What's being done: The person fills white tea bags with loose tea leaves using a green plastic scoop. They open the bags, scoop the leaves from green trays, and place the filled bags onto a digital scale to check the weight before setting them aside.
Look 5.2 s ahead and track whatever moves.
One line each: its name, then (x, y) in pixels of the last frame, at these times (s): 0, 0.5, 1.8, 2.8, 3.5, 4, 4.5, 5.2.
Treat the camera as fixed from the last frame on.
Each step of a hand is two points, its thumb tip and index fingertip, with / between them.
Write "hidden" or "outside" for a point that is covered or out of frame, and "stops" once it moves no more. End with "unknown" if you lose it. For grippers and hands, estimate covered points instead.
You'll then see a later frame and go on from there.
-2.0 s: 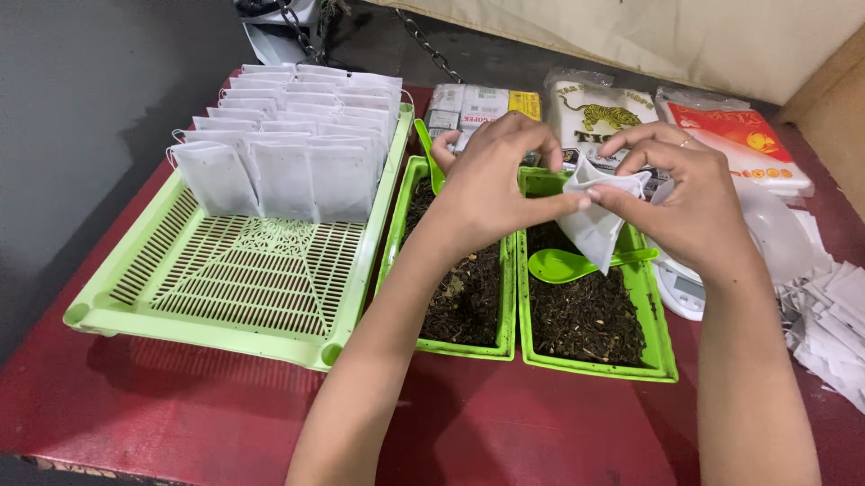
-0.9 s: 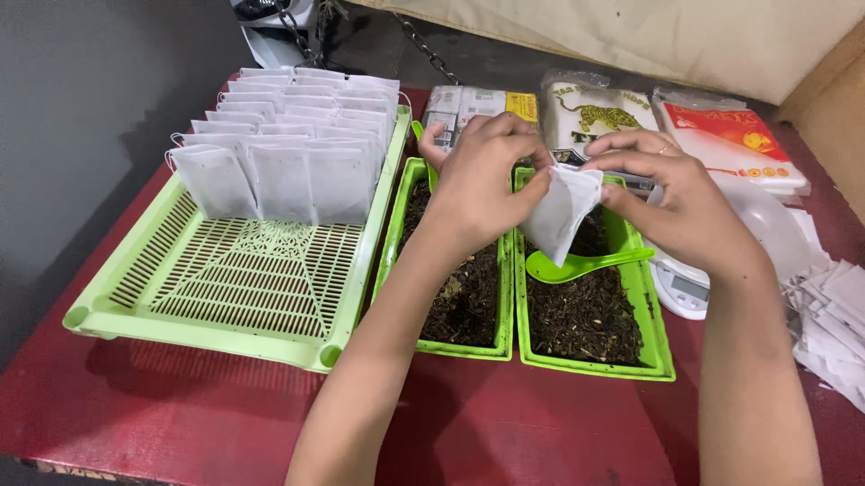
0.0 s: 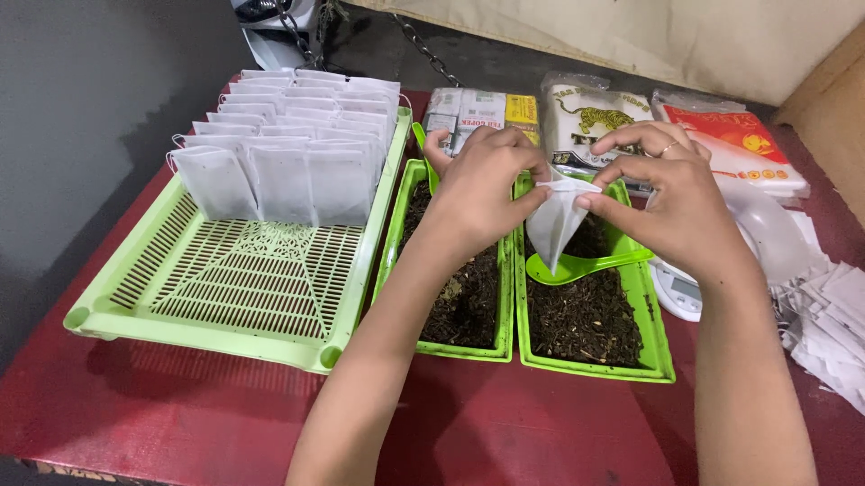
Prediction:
white tea bag: (557, 220) (548, 227) (558, 231) (558, 211) (571, 190) stops
green plastic scoop: (578, 267) (578, 267) (578, 267) (578, 267) (578, 267) (578, 267) (572, 247) (575, 224)
left hand: (546, 191)/(541, 189) (550, 196)/(551, 192) (551, 205)/(562, 200) (585, 245)/(553, 205) (552, 233)/(538, 215) (538, 221)/(528, 201) (536, 219)/(525, 207) (537, 223)/(532, 202)
right hand: (579, 203)/(595, 195) (580, 198)/(568, 191) (571, 201)/(575, 194) (597, 186)/(594, 179) (620, 176)/(620, 156) (621, 264)/(617, 243) (609, 231)/(628, 220) (613, 225)/(609, 159)

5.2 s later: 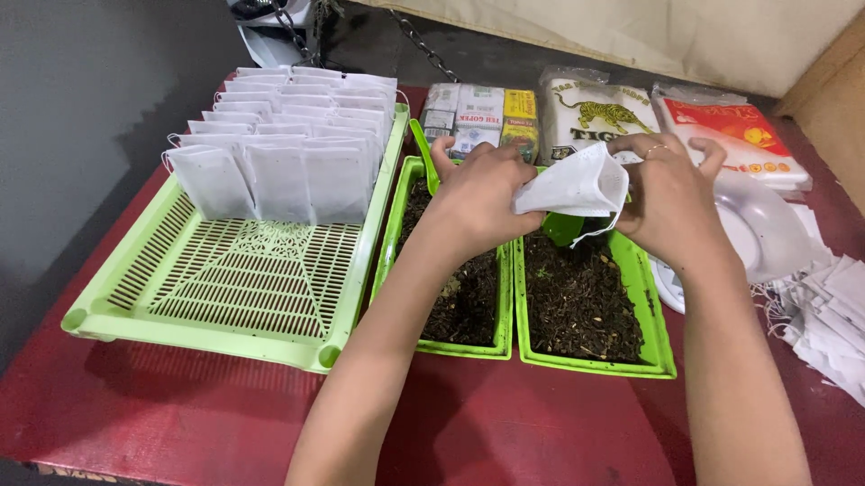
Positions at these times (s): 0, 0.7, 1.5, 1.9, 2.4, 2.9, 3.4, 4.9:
white tea bag: (573, 185) (573, 189) (554, 192) (529, 198) (547, 206) (549, 203) (542, 182) (550, 178)
green plastic scoop: (574, 220) (566, 251) (615, 211) (673, 178) (643, 151) (635, 131) (613, 200) (564, 260)
left hand: (536, 220)/(531, 198) (538, 219)/(525, 204) (517, 224)/(500, 214) (491, 228)/(476, 216) (536, 258)/(501, 232) (548, 258)/(509, 231) (533, 221)/(498, 217) (570, 228)/(536, 201)
right hand: (614, 221)/(609, 155) (582, 236)/(577, 191) (661, 170)/(659, 162) (751, 126)/(749, 130) (724, 122)/(718, 122) (717, 124)/(717, 121) (648, 168)/(653, 164) (579, 175)/(568, 162)

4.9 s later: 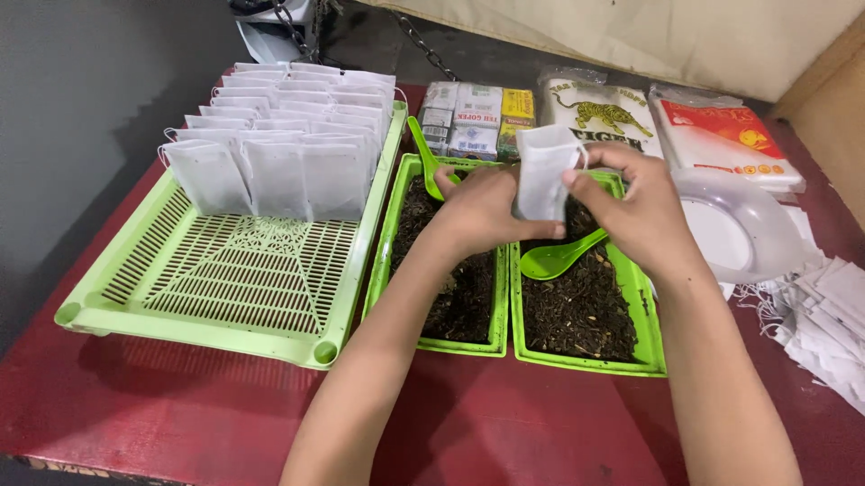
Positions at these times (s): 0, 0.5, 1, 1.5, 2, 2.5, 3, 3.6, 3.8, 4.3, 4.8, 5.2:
white tea bag: (545, 175) (540, 179) (543, 168) (549, 155) (555, 156) (558, 135) (550, 148) (541, 146) (541, 152) (550, 170) (545, 184) (550, 185)
left hand: (564, 225)/(531, 198) (532, 199)/(520, 180) (535, 199)/(514, 175) (530, 192)/(515, 179) (532, 194)/(514, 189) (521, 179)/(511, 197) (536, 199)/(518, 205) (535, 180)/(515, 177) (533, 189)/(514, 183) (528, 206)/(508, 200) (526, 178)/(519, 168) (537, 183)/(527, 165)
right hand: (573, 173)/(563, 160) (573, 168)/(568, 168) (555, 183)/(550, 170) (554, 185)/(549, 169) (553, 193)/(551, 174) (550, 182)/(549, 166) (544, 193)/(547, 175) (545, 190)/(541, 172) (544, 192)/(539, 171) (551, 190)/(547, 181) (555, 188)/(552, 177) (560, 179)/(562, 168)

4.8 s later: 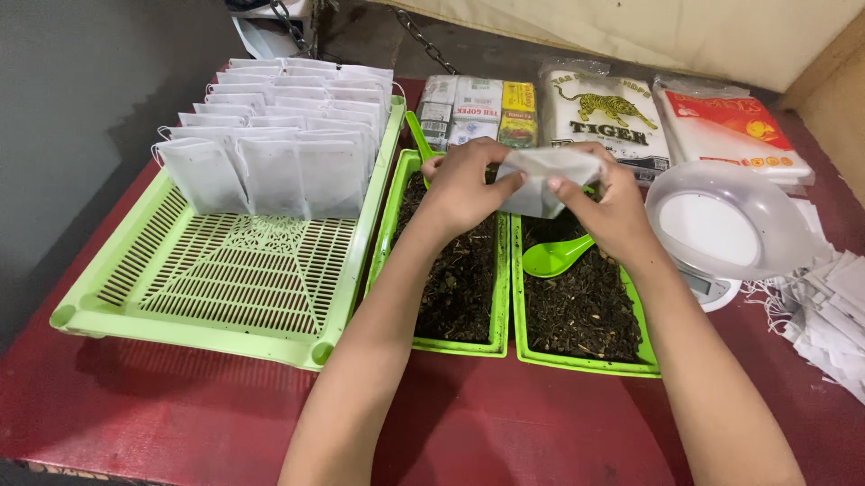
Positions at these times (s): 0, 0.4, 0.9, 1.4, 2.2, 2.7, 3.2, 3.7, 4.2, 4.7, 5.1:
white tea bag: (545, 180) (550, 180) (547, 195) (537, 196) (537, 200) (541, 197) (542, 202) (539, 207) (538, 204) (550, 205) (532, 209)
left hand: (525, 174)/(518, 163) (536, 178)/(526, 160) (537, 172)/(535, 162) (531, 174)/(534, 165) (537, 178)/(538, 174) (532, 164)/(535, 165) (535, 170)/(536, 165) (548, 193)/(544, 176) (552, 180)/(549, 158) (562, 234)/(535, 192) (554, 233)/(533, 201)
right hand: (555, 184)/(552, 172) (560, 174)/(562, 162) (544, 186)/(555, 177) (564, 177)/(550, 160) (548, 181)/(558, 174) (570, 170)/(564, 153) (559, 175)/(568, 170) (553, 181)/(558, 175) (563, 170)/(563, 164) (571, 170)/(571, 163) (555, 186)/(560, 173)

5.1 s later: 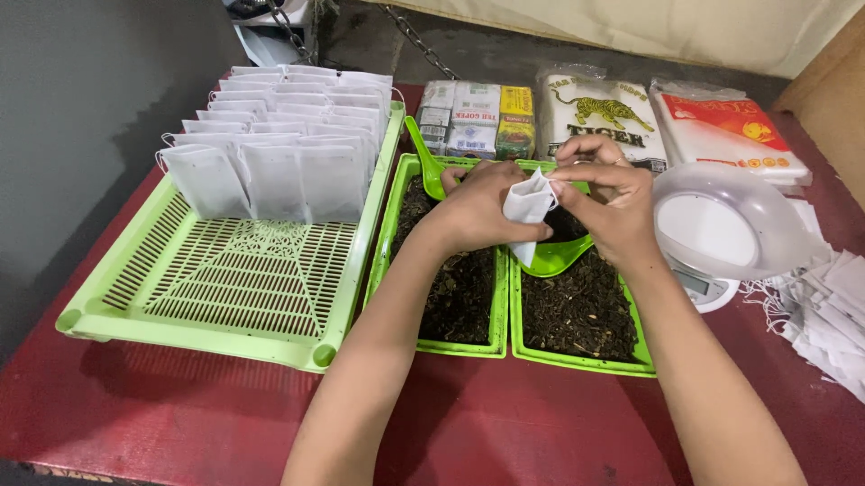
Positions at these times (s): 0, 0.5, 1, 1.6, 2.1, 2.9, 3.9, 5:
white tea bag: (528, 211) (535, 195) (532, 193) (537, 196) (537, 200) (538, 203) (537, 206) (528, 201)
green plastic scoop: (558, 257) (558, 257) (565, 252) (588, 205) (570, 222) (576, 243) (586, 219) (656, 179)
left hand: (550, 234)/(529, 203) (530, 226)/(515, 204) (519, 218)/(498, 220) (520, 220)/(504, 220) (520, 224)/(508, 224) (522, 228)/(510, 226) (521, 232)/(510, 229) (514, 223)/(494, 221)
right hand: (550, 187)/(555, 174) (575, 177)/(576, 163) (595, 238)/(598, 224) (616, 177)/(623, 172) (591, 210)/(588, 201) (599, 214)/(595, 200) (609, 197)/(609, 191) (720, 135)/(723, 132)

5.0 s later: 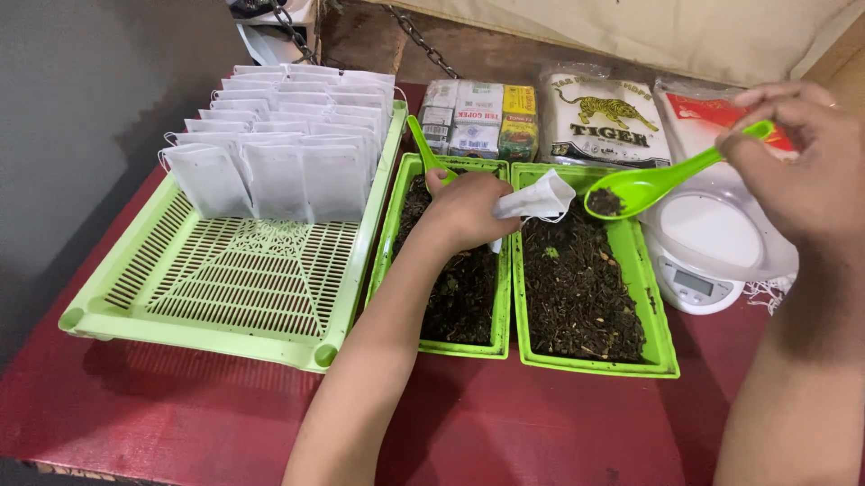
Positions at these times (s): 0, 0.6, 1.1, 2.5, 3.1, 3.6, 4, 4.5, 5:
white tea bag: (532, 201) (532, 204) (533, 199) (533, 195) (549, 197) (552, 195) (556, 181) (559, 165) (570, 170)
green plastic scoop: (662, 180) (622, 151) (624, 126) (574, 256) stops
left hand: (518, 224)/(498, 221) (529, 233)/(506, 227) (535, 233)/(502, 222) (534, 230)/(507, 223) (555, 253)/(527, 208) (535, 197)/(534, 189) (538, 181)/(530, 171) (548, 213)/(538, 190) (560, 224)/(546, 194)
right hand: (728, 135)/(731, 132) (689, 118)/(695, 110) (692, 104)/(700, 98) (554, 214)/(569, 221) (580, 166)/(577, 163) (586, 166)/(581, 163) (566, 195)/(579, 199) (577, 176)/(584, 184) (562, 196)/(555, 179)

